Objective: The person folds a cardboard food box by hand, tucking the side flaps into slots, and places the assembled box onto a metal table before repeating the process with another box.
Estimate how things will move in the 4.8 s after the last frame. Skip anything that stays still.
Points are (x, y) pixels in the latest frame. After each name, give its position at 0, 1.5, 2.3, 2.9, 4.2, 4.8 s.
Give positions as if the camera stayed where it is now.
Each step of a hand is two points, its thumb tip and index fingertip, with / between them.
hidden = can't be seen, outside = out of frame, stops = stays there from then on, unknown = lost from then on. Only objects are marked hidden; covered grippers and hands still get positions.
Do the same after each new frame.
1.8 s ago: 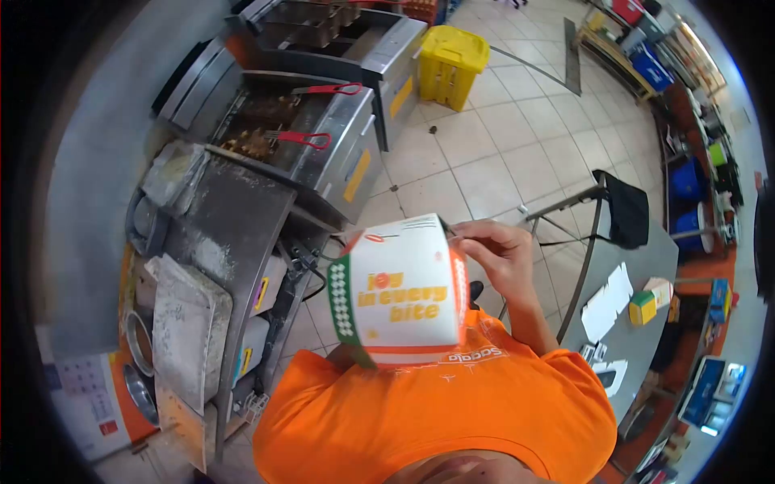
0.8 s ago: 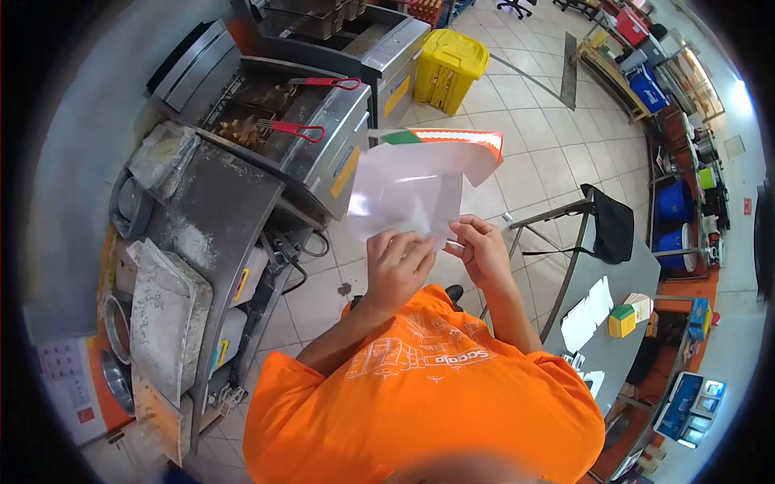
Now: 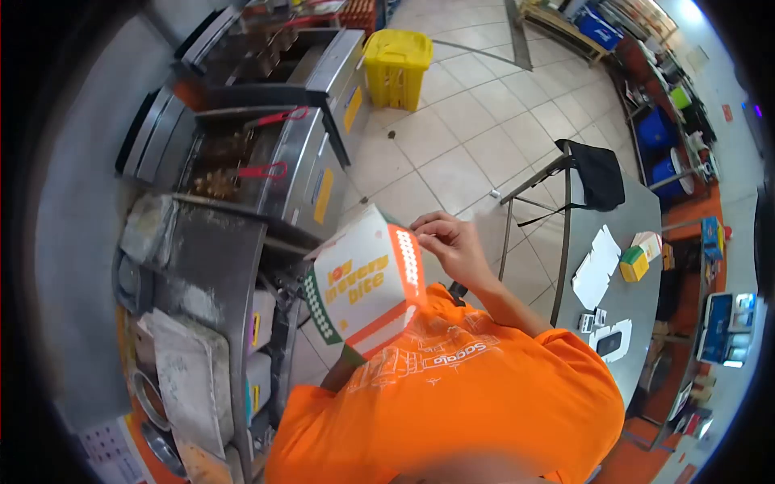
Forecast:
printed cardboard food box: (366, 281) (398, 235) (364, 226) (367, 251) (388, 214) (380, 212)
left hand: (384, 269)/(380, 255) (401, 225)/(402, 208) (412, 240)/(402, 226) (416, 245)/(406, 233) (406, 258)/(388, 216) (398, 219)/(379, 199)
right hand: (419, 239)/(415, 238) (424, 222)/(424, 205) (427, 238)/(418, 222) (426, 237)/(416, 229) (421, 244)/(410, 228) (424, 234)/(431, 202)

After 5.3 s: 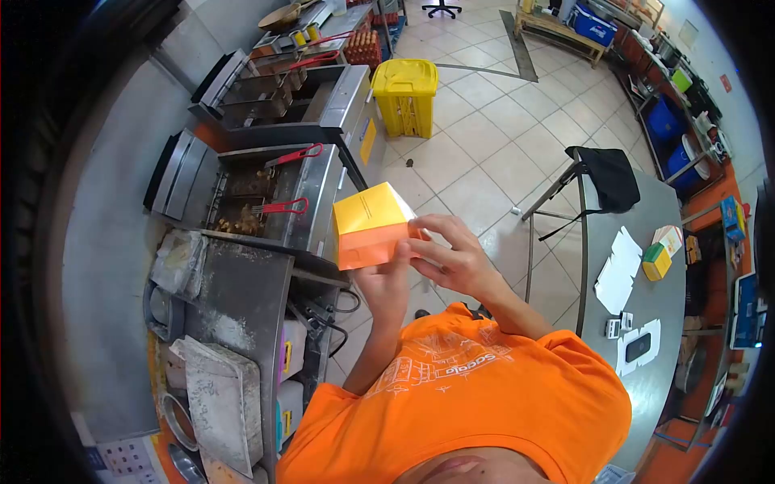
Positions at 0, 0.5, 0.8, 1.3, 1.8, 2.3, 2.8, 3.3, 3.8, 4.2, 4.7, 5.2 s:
printed cardboard food box: (375, 226) (385, 243) (383, 252) (381, 259) (376, 254) (364, 229) (386, 205) (472, 195) (560, 251) (606, 270) (628, 241) (630, 239)
left hand: (407, 246)/(389, 227) (421, 246)/(408, 228) (419, 250)/(410, 238) (419, 255)/(402, 238) (415, 253)/(403, 238) (356, 241)/(356, 231) (413, 235)/(414, 219) (446, 259)/(457, 246) (565, 297)/(566, 292) (622, 288)/(620, 294) (624, 277)/(622, 282) (637, 261)/(638, 260)
right hand: (419, 252)/(410, 239) (429, 225)/(424, 221) (427, 234)/(421, 230) (423, 240)/(416, 236) (423, 249)/(415, 241) (406, 273)/(408, 221) (417, 253)/(411, 248) (484, 236)/(481, 227) (582, 284)/(582, 284) (633, 290)/(631, 290) (648, 276)/(644, 275) (653, 266)/(650, 264)

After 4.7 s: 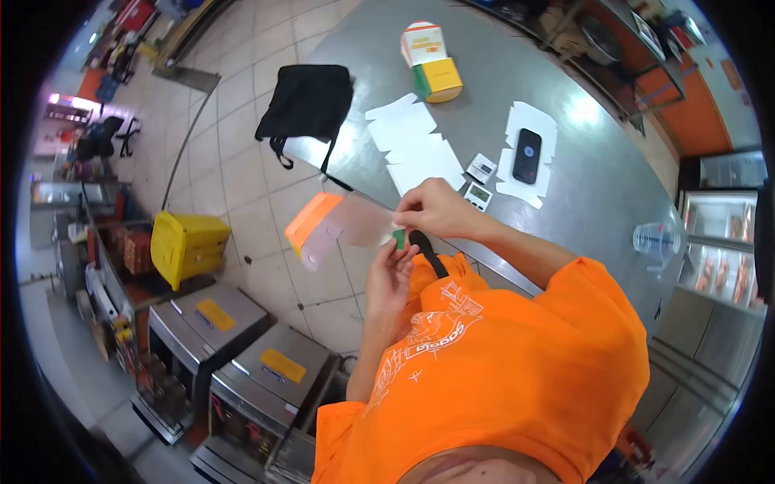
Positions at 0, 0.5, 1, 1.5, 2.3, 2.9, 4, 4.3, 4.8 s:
printed cardboard food box: (339, 225) (319, 274) (292, 300) (270, 301) (259, 310) (320, 323) (306, 118) (381, 78) (440, 51)
left hand: (390, 241)/(397, 239) (362, 250)/(366, 237) (347, 269)/(346, 258) (315, 280)/(321, 267) (285, 293)/(287, 281) (227, 337)/(251, 299) (326, 124)/(306, 111) (387, 87)/(377, 74) (425, 49)/(423, 50)
right hand: (402, 221)/(400, 219) (379, 241)/(375, 236) (359, 265)/(353, 260) (330, 285)/(326, 275) (318, 310)/(293, 302) (319, 310)/(317, 284) (340, 178)/(351, 101) (413, 84)/(405, 80) (454, 43)/(453, 44)

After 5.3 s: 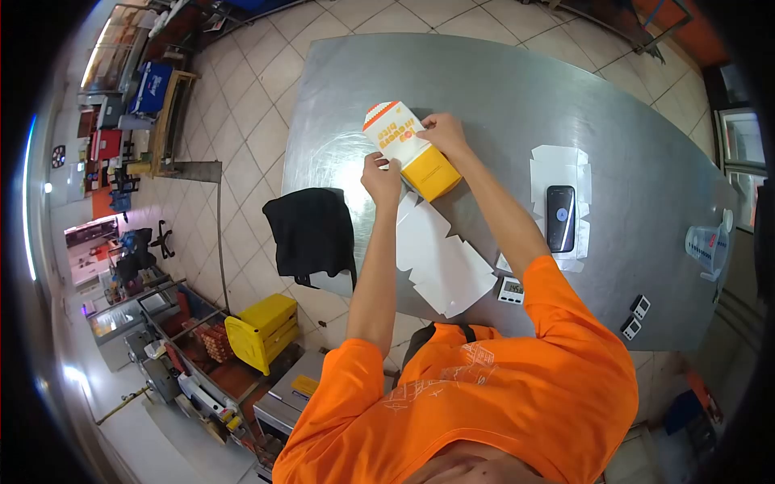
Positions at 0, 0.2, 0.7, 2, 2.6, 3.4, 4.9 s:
printed cardboard food box: (443, 257) (443, 257) (443, 257) (423, 278) (398, 319) (401, 375) (369, 483)
left hand: (395, 159)/(383, 157) (391, 159)/(369, 155) (383, 201)/(373, 205) (381, 323)/(391, 305) (406, 352)/(400, 324) (333, 400)/(367, 382) (363, 477)/(357, 482)
right hand: (417, 134)/(421, 126) (420, 131)/(424, 121) (395, 170)/(398, 152) (462, 268)/(450, 256) (446, 337)/(441, 328) (446, 383)/(426, 392) (358, 476)/(351, 479)

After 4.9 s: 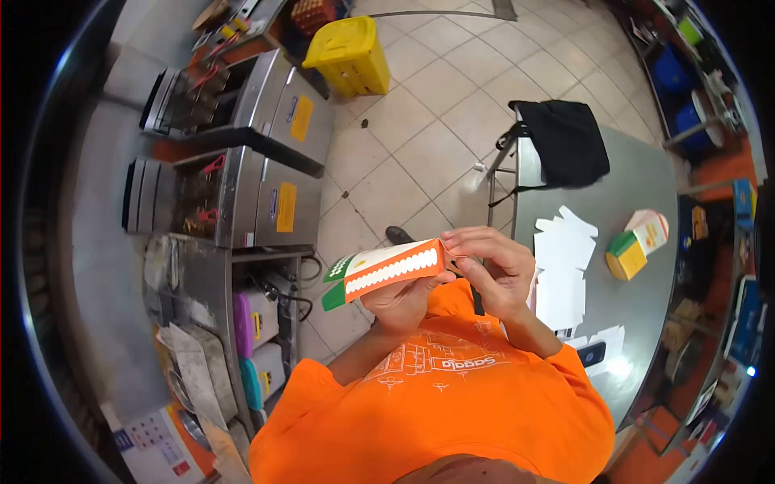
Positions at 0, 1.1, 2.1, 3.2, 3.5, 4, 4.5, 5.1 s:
printed cardboard food box: (385, 271) (191, 314) (184, 337) (170, 300) (164, 312) (159, 311) (157, 309) (155, 305)
wire fry basket with red handle, holding fried pieces: hidden (173, 224) (151, 217) (159, 220) stops
left hand: (451, 270)/(437, 261) (200, 328)/(201, 327) (187, 341)/(190, 338) (176, 301)/(175, 301) (169, 298)/(166, 300) (166, 289)/(161, 293) (168, 288)/(162, 290) (163, 286)/(157, 288)
right hand: (459, 261)/(454, 251) (246, 235)/(236, 225) (169, 219)/(169, 219) (170, 277)/(164, 279) (163, 283)/(159, 285) (153, 284)/(151, 285) stops

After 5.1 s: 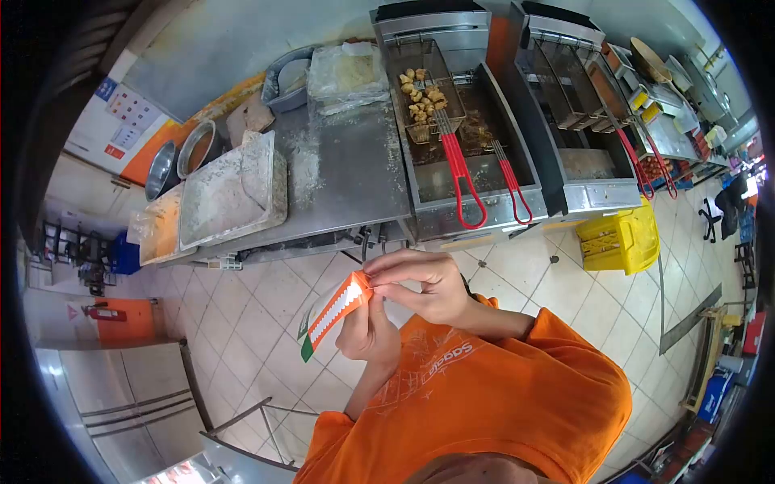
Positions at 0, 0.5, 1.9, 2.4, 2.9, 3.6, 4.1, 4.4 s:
printed cardboard food box: (335, 312) (323, 285) (339, 331) (330, 342) (333, 344) (313, 300) (384, 234) (360, 257)
left hand: (370, 293)/(360, 280) (355, 296)/(346, 280) (370, 303)/(359, 294) (343, 309)/(328, 295) (343, 310)/(324, 296) (368, 295)/(352, 273) (406, 297)/(401, 293) (403, 295)/(404, 293)
right hand: (381, 290)/(373, 282) (370, 294)/(356, 282) (383, 293)/(377, 286) (384, 303)/(373, 297) (386, 299)/(379, 294) (386, 278)/(362, 258) (414, 265)/(412, 271) (403, 275)/(403, 272)

